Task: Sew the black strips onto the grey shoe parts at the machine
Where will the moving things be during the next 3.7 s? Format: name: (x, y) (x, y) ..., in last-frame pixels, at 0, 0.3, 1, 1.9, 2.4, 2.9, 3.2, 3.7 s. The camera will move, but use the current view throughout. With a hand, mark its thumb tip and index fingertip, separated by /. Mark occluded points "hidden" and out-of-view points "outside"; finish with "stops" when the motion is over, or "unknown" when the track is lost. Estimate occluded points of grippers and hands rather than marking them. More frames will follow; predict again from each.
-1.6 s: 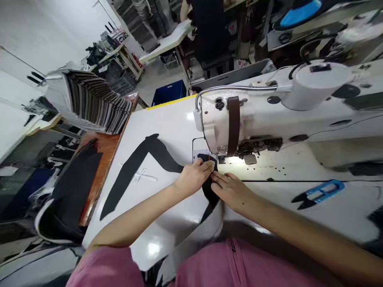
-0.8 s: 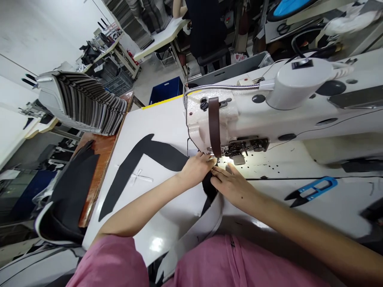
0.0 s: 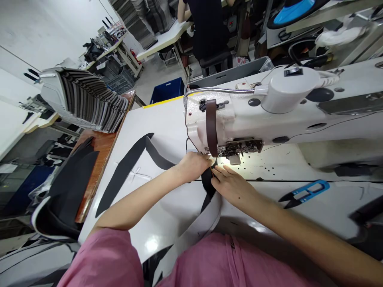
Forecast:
curved black fabric strip: (168, 163) (173, 160) (180, 167) (178, 173) (188, 199) (185, 176) hidden hidden
grey and black shoe part: (206, 217) (207, 215) (200, 210) (204, 205) (211, 208) (216, 206) (212, 197) (212, 173)
left hand: (201, 165)/(206, 166) (204, 167)/(208, 166) (210, 168)/(210, 167) (207, 178)/(212, 171) (209, 181)/(213, 176) (209, 183)/(214, 175) (207, 182)/(215, 171) (208, 169)/(212, 167)
right hand: (218, 183)/(215, 181) (218, 181)/(215, 180) (213, 193)/(209, 184) (214, 199)/(210, 191) (216, 196)/(211, 187) (217, 190)/(213, 184) (219, 192)/(213, 182) (214, 186)/(210, 178)

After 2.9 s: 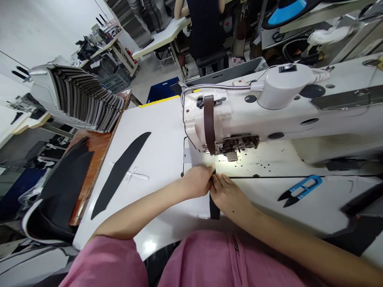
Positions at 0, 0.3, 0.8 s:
grey and black shoe part: (214, 203) (210, 194) (210, 171)
left hand: (207, 181)/(212, 173) (205, 180)/(213, 169) (206, 167)/(210, 165)

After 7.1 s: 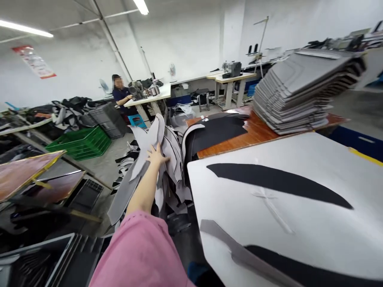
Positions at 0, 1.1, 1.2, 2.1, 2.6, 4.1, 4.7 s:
curved black fabric strip: (280, 182) (280, 182) (278, 178) (355, 247) (337, 246) (375, 264) (377, 267)
grey and black shoe part: (290, 269) (310, 269) (313, 269) outside outside outside outside
left hand: (169, 158)/(159, 144) (200, 142)/(202, 140) (242, 158)/(245, 153) outside outside outside outside

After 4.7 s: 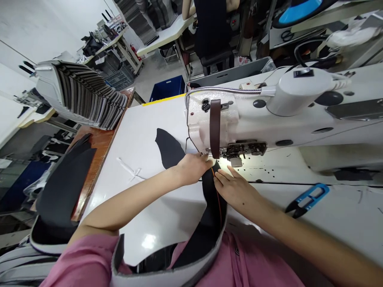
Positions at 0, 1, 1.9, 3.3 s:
curved black fabric strip: (172, 151) (172, 170) (185, 197) hidden
grey and black shoe part: (209, 233) (196, 217) (209, 211) (209, 181)
left hand: (199, 170)/(209, 164) (209, 173)/(210, 170) (210, 177)/(213, 174) (209, 170)/(211, 171)
right hand: (221, 185)/(214, 179) (214, 191)/(209, 181) (214, 187)/(209, 180) (216, 186)/(211, 177)

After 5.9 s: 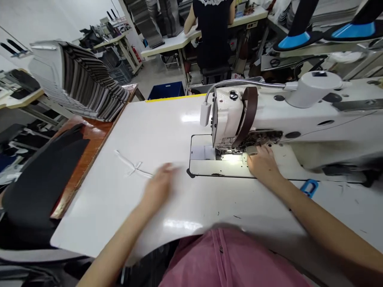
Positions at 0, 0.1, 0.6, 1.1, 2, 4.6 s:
right hand: (253, 155)/(248, 154) (255, 155)/(249, 152) (250, 154)/(250, 157) (252, 156)/(254, 161) (250, 153)/(248, 154) (240, 163)/(242, 156)

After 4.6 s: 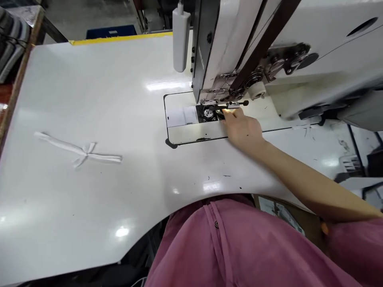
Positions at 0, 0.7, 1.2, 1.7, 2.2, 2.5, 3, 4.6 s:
blue thread snips: hidden hidden hidden hidden (255, 136) (251, 133) (231, 121) hidden
small metal bobbin: (209, 113) (209, 113) (208, 114) (209, 111) (212, 120) (213, 125) (217, 135) hidden
right hand: (225, 121)/(225, 113) (219, 121)/(218, 113) (216, 121)/(220, 124) (217, 119)/(223, 121) (221, 121)/(220, 112) (211, 117)/(213, 114) (220, 140)/(216, 130) unknown

